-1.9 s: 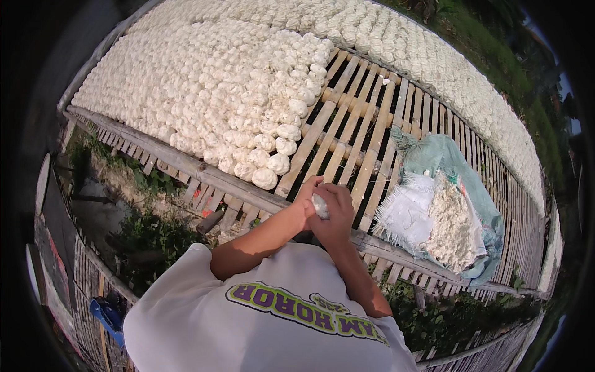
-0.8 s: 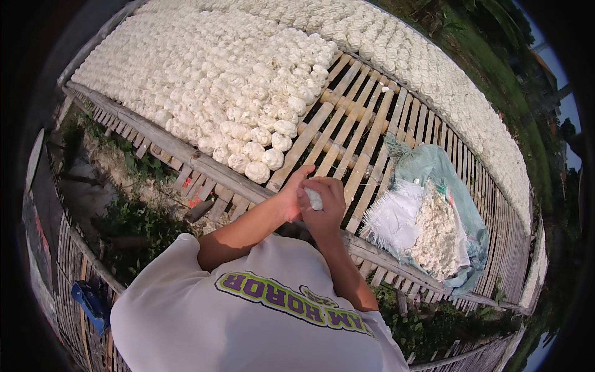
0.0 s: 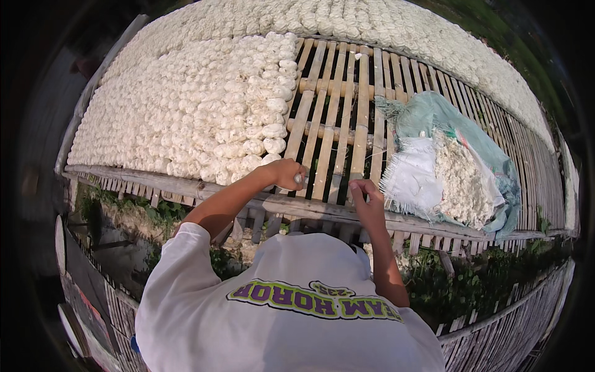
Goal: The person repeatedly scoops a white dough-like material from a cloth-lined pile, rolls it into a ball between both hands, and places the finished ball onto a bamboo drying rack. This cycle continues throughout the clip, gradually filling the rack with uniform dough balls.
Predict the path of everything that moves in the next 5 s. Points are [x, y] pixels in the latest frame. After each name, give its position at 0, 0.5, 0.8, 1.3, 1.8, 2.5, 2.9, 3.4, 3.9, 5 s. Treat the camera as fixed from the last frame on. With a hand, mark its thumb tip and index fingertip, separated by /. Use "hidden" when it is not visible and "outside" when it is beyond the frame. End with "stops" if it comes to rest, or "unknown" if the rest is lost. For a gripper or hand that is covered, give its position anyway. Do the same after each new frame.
white dough ball: [297, 178] [288, 181] [282, 183] stops
white dough ball: hidden hidden hidden hidden hidden hidden hidden hidden [459, 176] [446, 179]
left hand: [300, 190]/[299, 180] [298, 190]/[296, 176] [301, 189]/[299, 172] [311, 201]/[309, 191] [310, 202]/[309, 193] [312, 201]/[310, 192] [312, 201]/[310, 194] [312, 201]/[310, 195] [314, 201]/[311, 196] [336, 193]/[331, 180]
right hand: [351, 185]/[351, 183] [382, 201]/[379, 201] [445, 186]/[450, 182] [467, 194]/[475, 178] [486, 170]/[494, 168] [430, 191]/[442, 181] [448, 179]/[459, 179] [435, 179]/[446, 172] [453, 172]/[456, 173] [437, 170]/[443, 170]

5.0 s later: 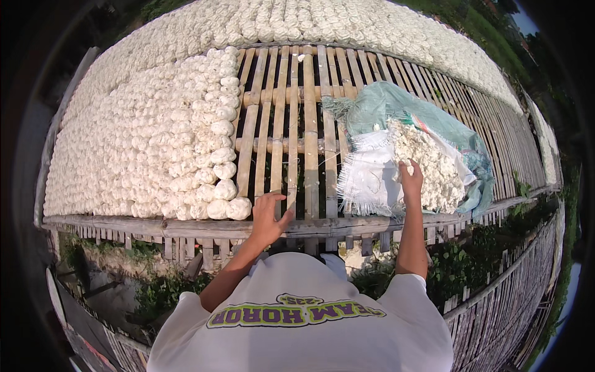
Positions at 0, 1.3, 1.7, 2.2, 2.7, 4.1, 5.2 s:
white dough ball: [408, 169] [309, 190] [303, 197] [294, 201] [277, 209] [260, 214] [261, 209]
left hand: [292, 209]/[285, 196] [299, 164]/[325, 172] [288, 170]/[317, 173] [269, 173]/[302, 174] [269, 173]/[299, 177] [249, 175]/[282, 174] [242, 178]/[275, 174]
right hand: [397, 162]/[405, 160] [298, 188]/[304, 172] [294, 191]/[297, 178] [283, 193]/[284, 183] [273, 198]/[273, 190] [252, 222]/[254, 196] [249, 217]/[253, 193]

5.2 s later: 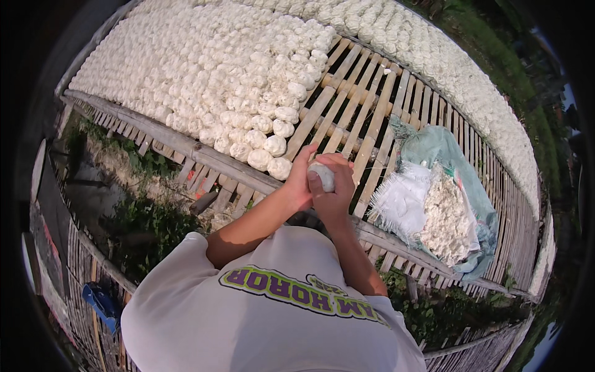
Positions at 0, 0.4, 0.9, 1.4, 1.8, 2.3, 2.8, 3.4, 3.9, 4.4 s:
white dough ball: [321, 177] [318, 175] [314, 181] [310, 170] [303, 140] [296, 147] [291, 154] stops
left hand: [308, 142]/[337, 155] [308, 138]/[336, 152] [316, 135]/[345, 154] [311, 137]/[334, 158] [314, 140]/[311, 139] [297, 168]/[295, 155] [302, 198]/[304, 184] [301, 203]/[305, 195] stops
right hand: [305, 178]/[320, 158] [307, 176]/[324, 156] [298, 182]/[314, 155] [292, 181]/[309, 152] [353, 170]/[353, 163] [384, 215]/[378, 212] [423, 206]/[434, 199] [421, 199]/[425, 201] [420, 202]/[422, 205] [443, 187]/[441, 183]

